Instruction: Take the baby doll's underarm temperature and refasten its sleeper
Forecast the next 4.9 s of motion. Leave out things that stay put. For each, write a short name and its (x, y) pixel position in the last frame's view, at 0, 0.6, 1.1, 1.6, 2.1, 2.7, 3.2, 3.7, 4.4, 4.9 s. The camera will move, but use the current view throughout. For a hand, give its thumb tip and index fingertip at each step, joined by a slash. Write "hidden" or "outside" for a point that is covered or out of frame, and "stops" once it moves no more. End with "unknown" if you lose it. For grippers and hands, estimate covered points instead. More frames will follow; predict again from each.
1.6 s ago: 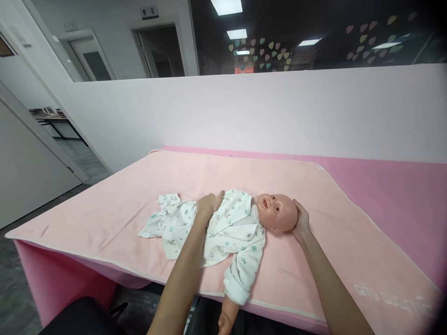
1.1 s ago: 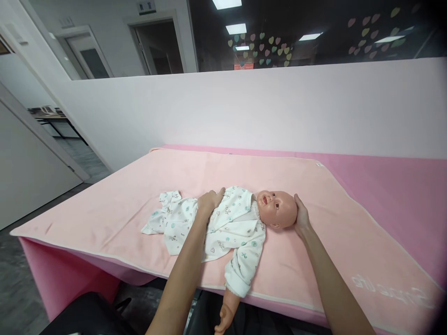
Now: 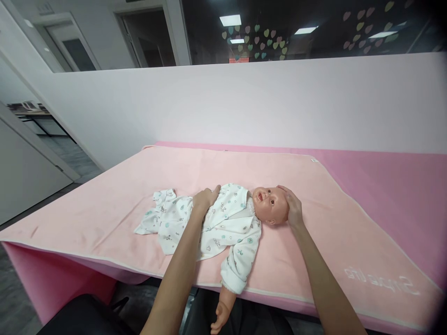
right hand: (286, 193)/(280, 188) (289, 190)/(276, 191) (299, 188)/(289, 187) (290, 191)/(280, 188) (285, 193)/(282, 195) (287, 188)/(279, 189) (287, 192)/(281, 194) (291, 185)/(282, 185) (286, 188)/(274, 191) (289, 186)/(276, 189)

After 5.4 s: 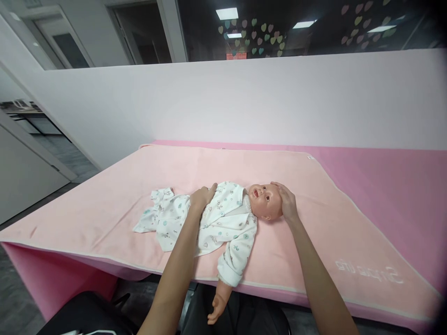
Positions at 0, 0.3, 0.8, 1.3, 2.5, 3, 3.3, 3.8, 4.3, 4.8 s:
left hand: (217, 184)/(209, 194) (217, 184)/(210, 194) (217, 184)/(209, 194) (217, 184)/(209, 193) (217, 184)/(209, 193) (217, 184)/(209, 193) (217, 184)/(209, 193) (220, 182)/(219, 179) (234, 189)/(235, 190) (227, 184)/(227, 188)
right hand: (279, 187)/(273, 184) (280, 187)/(273, 185) (284, 186)/(266, 189) (283, 188)/(268, 190) (282, 186)/(271, 187) (288, 184)/(281, 184) (278, 188)/(272, 184) (284, 186)/(265, 189) (288, 187)/(279, 188) (235, 190)/(229, 193)

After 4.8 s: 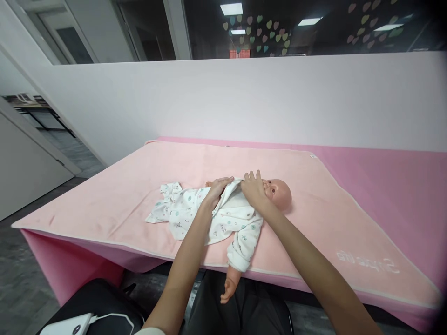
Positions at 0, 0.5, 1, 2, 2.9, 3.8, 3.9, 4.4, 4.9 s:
glass thermometer with blue end: hidden (259, 167) (276, 214) (284, 227) stops
left hand: (235, 179)/(234, 183) (248, 201)/(249, 197) (246, 197)/(247, 196) (242, 193)/(245, 191) (244, 202)/(246, 192) (243, 196)/(243, 188) (242, 195)/(243, 188) (240, 196)/(243, 192) (241, 202)/(243, 192)
right hand: (242, 185)/(236, 188) (291, 171)/(282, 175) (295, 217)/(290, 216) (245, 195)/(242, 195) (247, 197)/(244, 193) (246, 199)/(241, 193) (246, 199)/(241, 194) (245, 200)/(245, 194) (245, 202)/(240, 197)

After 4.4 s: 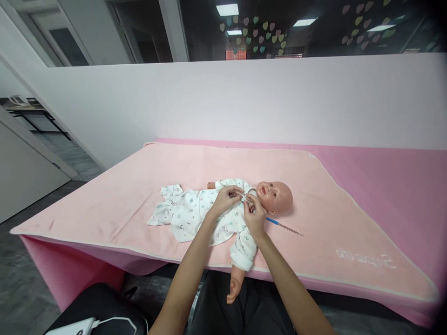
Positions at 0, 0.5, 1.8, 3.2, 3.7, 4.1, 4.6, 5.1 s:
white patterned baby sleeper: (219, 218) (218, 218) (209, 213) (211, 215) (211, 212) (211, 209) (210, 212) (208, 212)
left hand: (242, 197)/(244, 193) (243, 203)/(245, 193) (230, 211)/(231, 205) (213, 215)/(213, 214) (218, 217)/(219, 211) (218, 217)/(219, 212) (221, 220)/(221, 214) (219, 220)/(220, 215)
right hand: (246, 201)/(246, 195) (247, 203)/(242, 198) (236, 204)/(234, 204) (241, 205)/(235, 201) (225, 217)/(221, 212) stops

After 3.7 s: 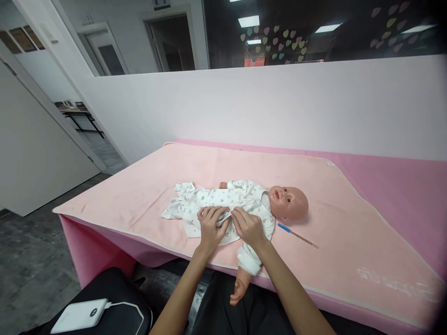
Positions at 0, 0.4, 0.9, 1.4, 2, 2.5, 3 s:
left hand: (227, 216)/(229, 210) (228, 216)/(229, 211) (231, 219)/(231, 213) (229, 220)/(230, 214) (226, 215)/(229, 212) (224, 217)/(227, 218) (195, 223)/(199, 220)

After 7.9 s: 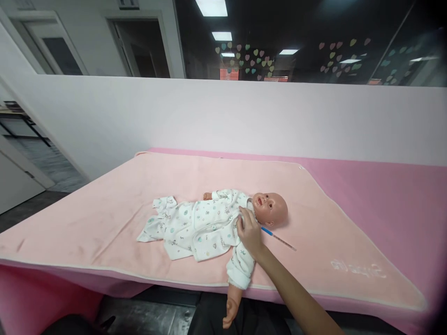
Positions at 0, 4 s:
right hand: (242, 218)/(238, 208) (250, 214)/(242, 210)

